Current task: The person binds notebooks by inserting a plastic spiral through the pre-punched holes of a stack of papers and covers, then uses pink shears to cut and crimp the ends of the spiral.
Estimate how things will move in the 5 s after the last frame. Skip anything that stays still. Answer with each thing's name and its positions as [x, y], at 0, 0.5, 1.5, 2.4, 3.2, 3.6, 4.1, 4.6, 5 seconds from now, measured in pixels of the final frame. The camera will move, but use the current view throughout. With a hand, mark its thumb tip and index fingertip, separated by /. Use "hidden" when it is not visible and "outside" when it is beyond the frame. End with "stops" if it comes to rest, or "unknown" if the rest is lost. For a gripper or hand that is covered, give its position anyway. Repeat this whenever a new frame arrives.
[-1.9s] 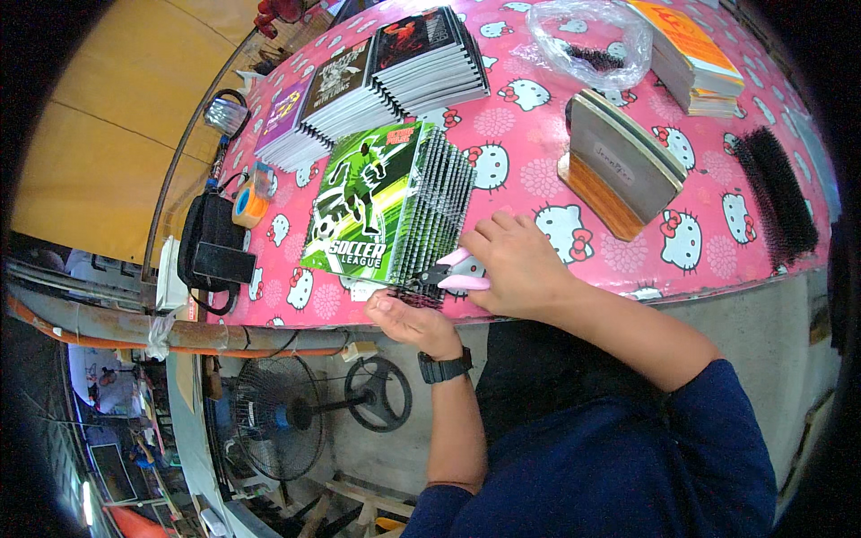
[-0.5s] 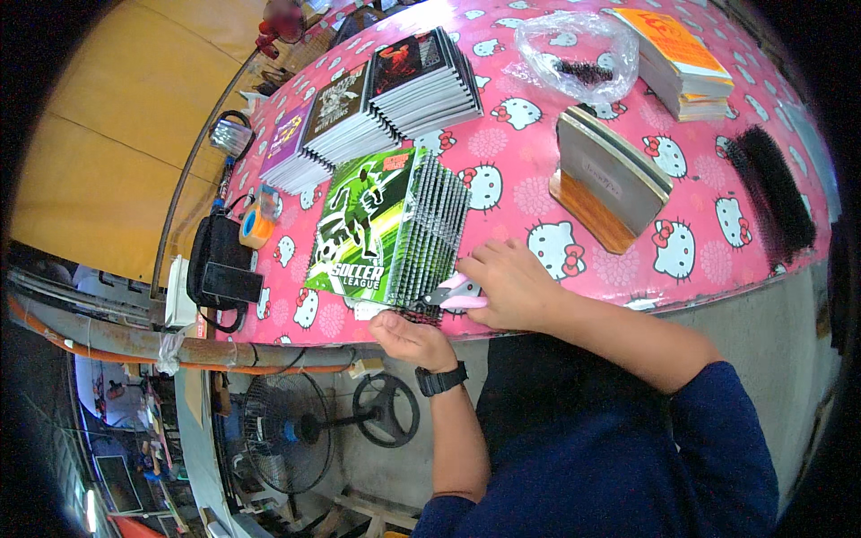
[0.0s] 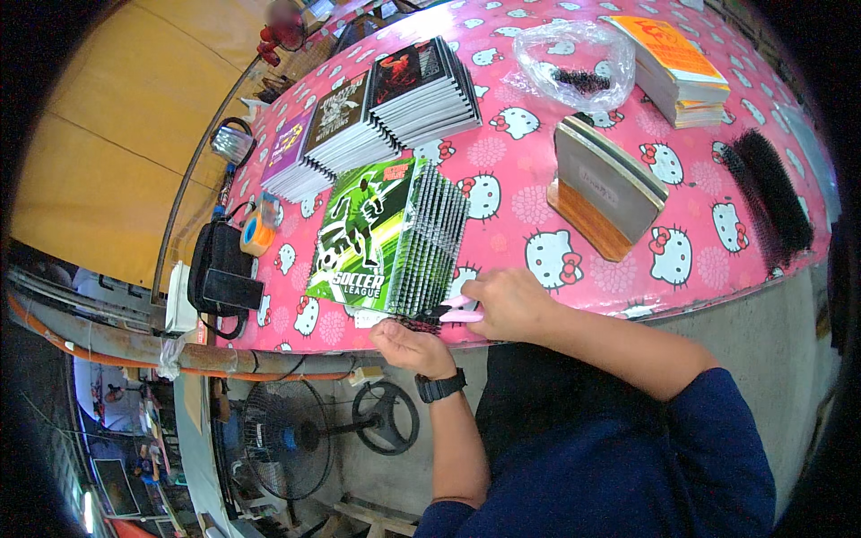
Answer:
pink-handled shears: [453, 312] [457, 312] [459, 312] [512, 259] [512, 259] [494, 261] [497, 279] [466, 304] [463, 309]
left hand: [386, 326]/[398, 325] [384, 326]/[398, 325] [384, 321]/[396, 321] [363, 339]/[387, 343] [426, 325]/[416, 314] [445, 332]/[420, 323] [434, 327]/[423, 331] stops
right hand: [479, 329]/[474, 300] [480, 325]/[479, 299] [482, 324]/[487, 306] [407, 306]/[379, 267] [606, 13]/[607, 5] [490, 281]/[479, 244] [523, 290]/[512, 255] [491, 313]/[479, 281] [484, 315]/[478, 288]

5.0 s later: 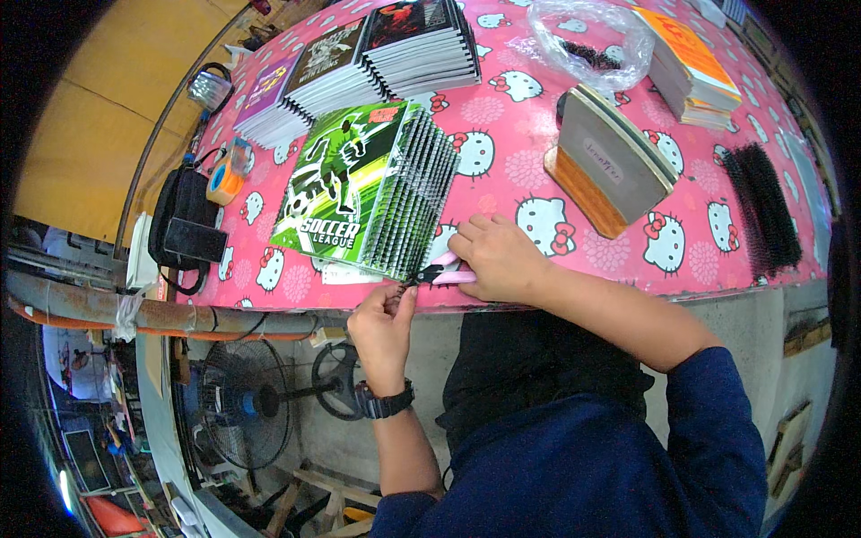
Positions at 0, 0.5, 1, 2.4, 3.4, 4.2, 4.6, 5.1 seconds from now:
pink-handled shears: [443, 272] [447, 263] [444, 273] [443, 273] [490, 210] [490, 210] [490, 210] [428, 276]
black spiral offcuts: [396, 297] [395, 298] [396, 298] [399, 298] [516, 234] hidden hidden hidden
left hand: [410, 291]/[397, 290] [411, 290]/[398, 289] [411, 290]/[399, 288] [414, 293]/[397, 293] [506, 254]/[492, 209] [277, 249]/[298, 213] [261, 243]/[288, 210] [287, 220]/[291, 206]
right hand: [464, 280]/[461, 250] [470, 271]/[463, 242] [464, 280]/[464, 253] [472, 275]/[465, 248] [523, 198]/[493, 212] [459, 166]/[447, 143] [495, 213]/[475, 160] [435, 298]/[414, 259]

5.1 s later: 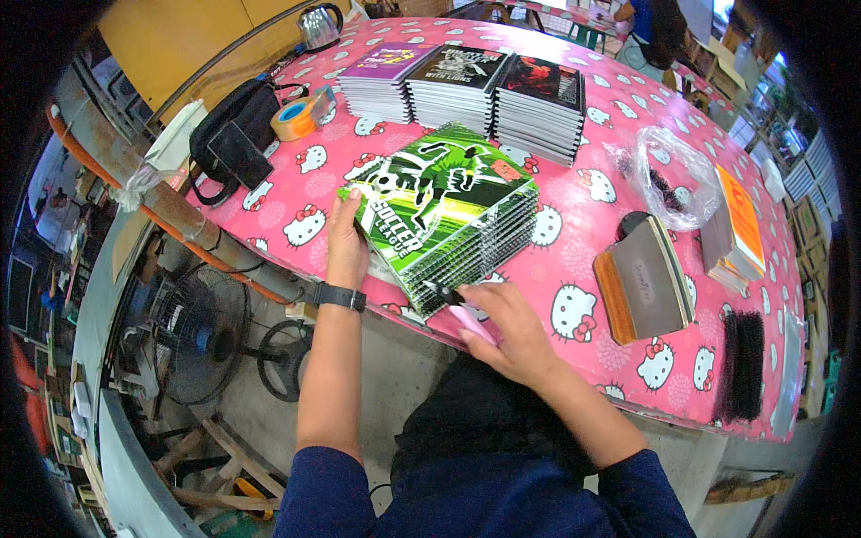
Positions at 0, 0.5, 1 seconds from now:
right hand: [469, 333]/[469, 291] [452, 334]/[450, 299] [453, 331]/[452, 293]

